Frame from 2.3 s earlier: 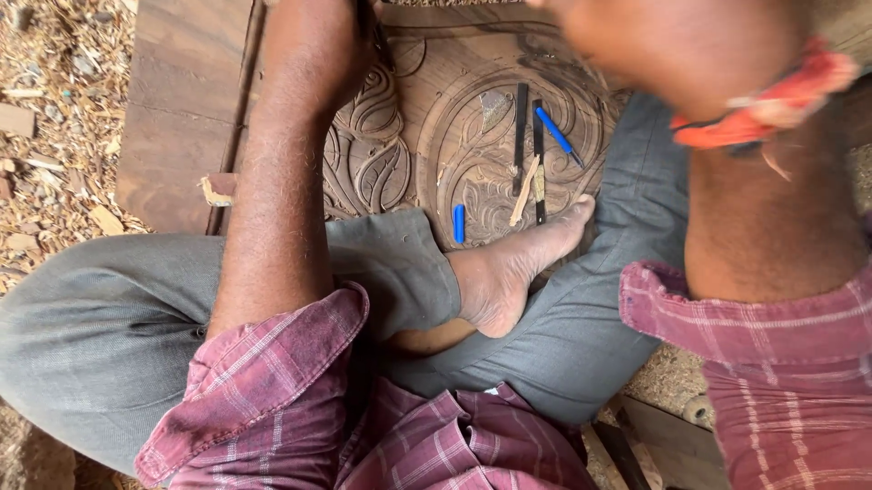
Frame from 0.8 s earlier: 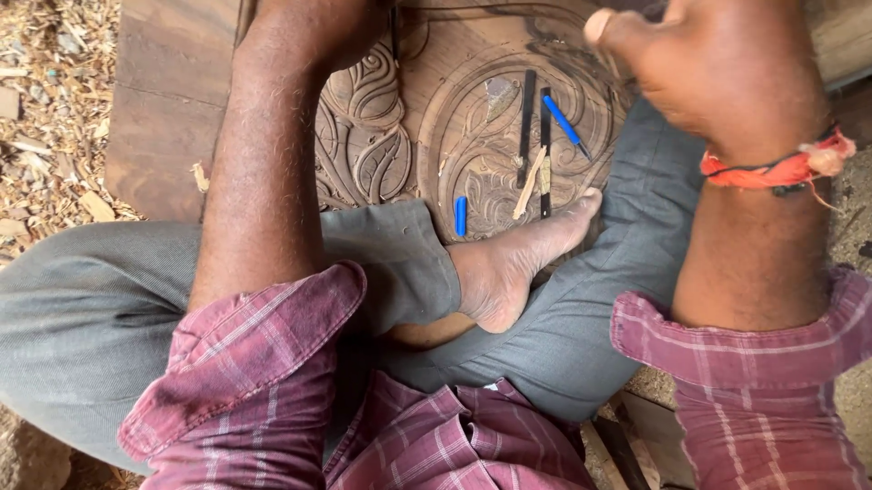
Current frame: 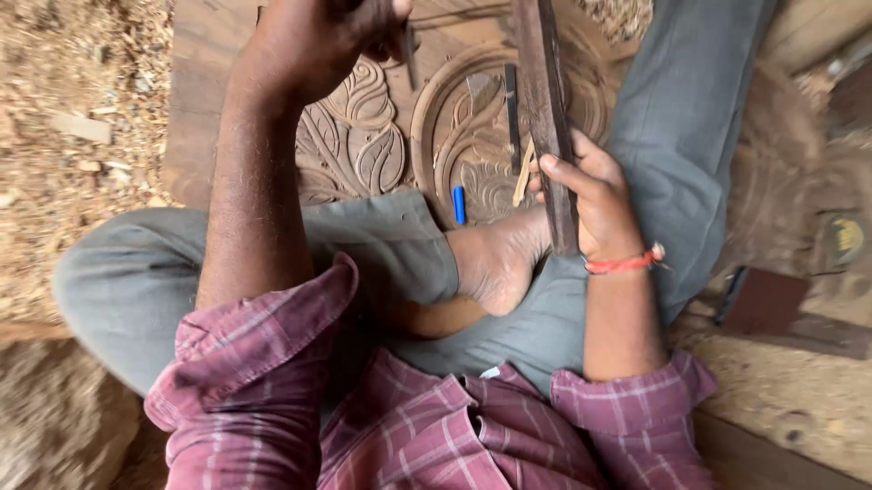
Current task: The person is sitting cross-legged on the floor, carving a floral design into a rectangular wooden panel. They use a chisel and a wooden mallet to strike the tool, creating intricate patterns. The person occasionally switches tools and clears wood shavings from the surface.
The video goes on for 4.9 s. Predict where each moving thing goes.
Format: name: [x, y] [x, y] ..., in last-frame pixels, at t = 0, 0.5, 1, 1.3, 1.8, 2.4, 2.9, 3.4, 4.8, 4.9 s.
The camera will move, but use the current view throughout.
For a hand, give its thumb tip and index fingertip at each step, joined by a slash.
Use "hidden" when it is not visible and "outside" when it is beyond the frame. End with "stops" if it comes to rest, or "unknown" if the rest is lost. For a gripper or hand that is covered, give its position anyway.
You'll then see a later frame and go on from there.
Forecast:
long dark wooden mallet stick: [548, 116] [562, 120] [550, 119] [558, 121] [566, 165] [477, 171] [503, 143] [501, 140] [468, 158] [469, 160]
thin metal carving chisel: [407, 41] [327, 109] [326, 96] [403, 100] [425, 124] [412, 133] [404, 132] [424, 141] [403, 140] [404, 142]
left hand: [400, 10]/[397, 17] [340, 112]/[330, 98] [347, 103]/[332, 85] [416, 113]/[408, 103] [415, 127]/[426, 119] [457, 134]/[454, 123] [444, 109]/[441, 113] [472, 128]/[462, 124] [450, 126]/[446, 131] [450, 128]/[448, 133]
right hand: [543, 158]/[541, 120] [545, 150]/[543, 142] [534, 156]/[531, 144] [546, 143]/[539, 150] [514, 225]/[530, 212] [449, 223]/[468, 212] [458, 207]/[479, 192] [464, 198]/[482, 189] [444, 209]/[462, 201] [449, 206]/[462, 203]

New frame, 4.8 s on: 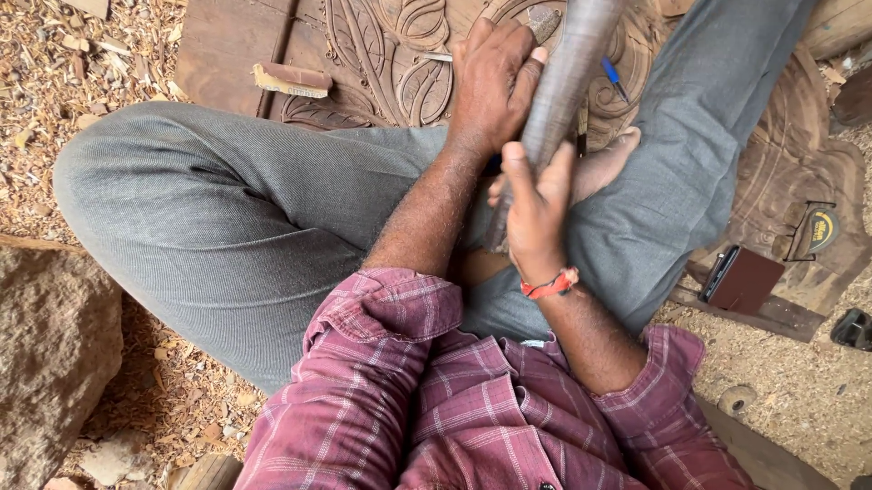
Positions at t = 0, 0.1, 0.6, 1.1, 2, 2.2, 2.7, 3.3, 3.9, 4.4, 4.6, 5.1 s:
long dark wooden mallet stick: [561, 95] [561, 98] [597, 125] [552, 119] [563, 124] [546, 126] [566, 139] [542, 136] [575, 152] [531, 144] [547, 158] [534, 151]
thin metal carving chisel: [477, 57] [476, 60] [479, 64] [475, 66] [477, 65] [476, 66] [480, 67] [470, 70] [470, 63] [462, 68] [464, 67] [455, 67]
left hand: [541, 52]/[529, 57] [540, 55]/[529, 61] [533, 68]/[529, 70] [532, 69]/[526, 65] [528, 68]/[521, 71] [529, 68]/[520, 73] [525, 72]/[519, 76] [519, 71]/[515, 82] [517, 71]/[510, 80] [508, 84]/[494, 100] [510, 76]/[494, 92] [503, 77]/[487, 92]
right hand: [523, 147]/[535, 143] [529, 145]/[535, 145] [553, 159]/[540, 164] [537, 161]/[525, 169] [539, 163]/[526, 169] [527, 166]/[517, 172] [545, 165]/[525, 171] [530, 167]/[513, 174] [532, 177]/[512, 183] [518, 168]/[496, 180] [521, 173]/[501, 180] [503, 176]/[484, 187]

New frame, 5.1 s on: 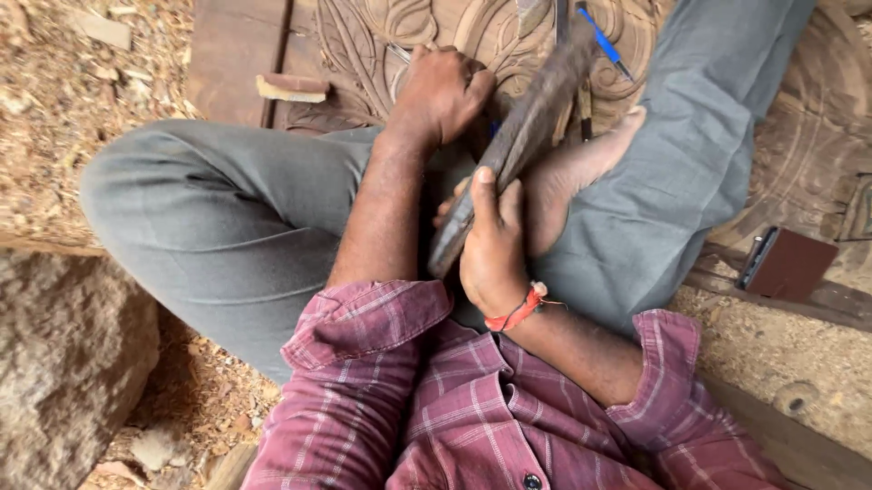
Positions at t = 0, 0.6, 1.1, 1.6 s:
long dark wooden mallet stick: [515, 147] [607, 124] [620, 126] [657, 109]
thin metal carving chisel: [439, 72] outside hidden hidden
left hand: [485, 76]/[474, 92] outside outside outside
right hand: [484, 174]/[470, 187] [583, 160]/[572, 160] [576, 169]/[585, 148] [605, 151]/[616, 143]

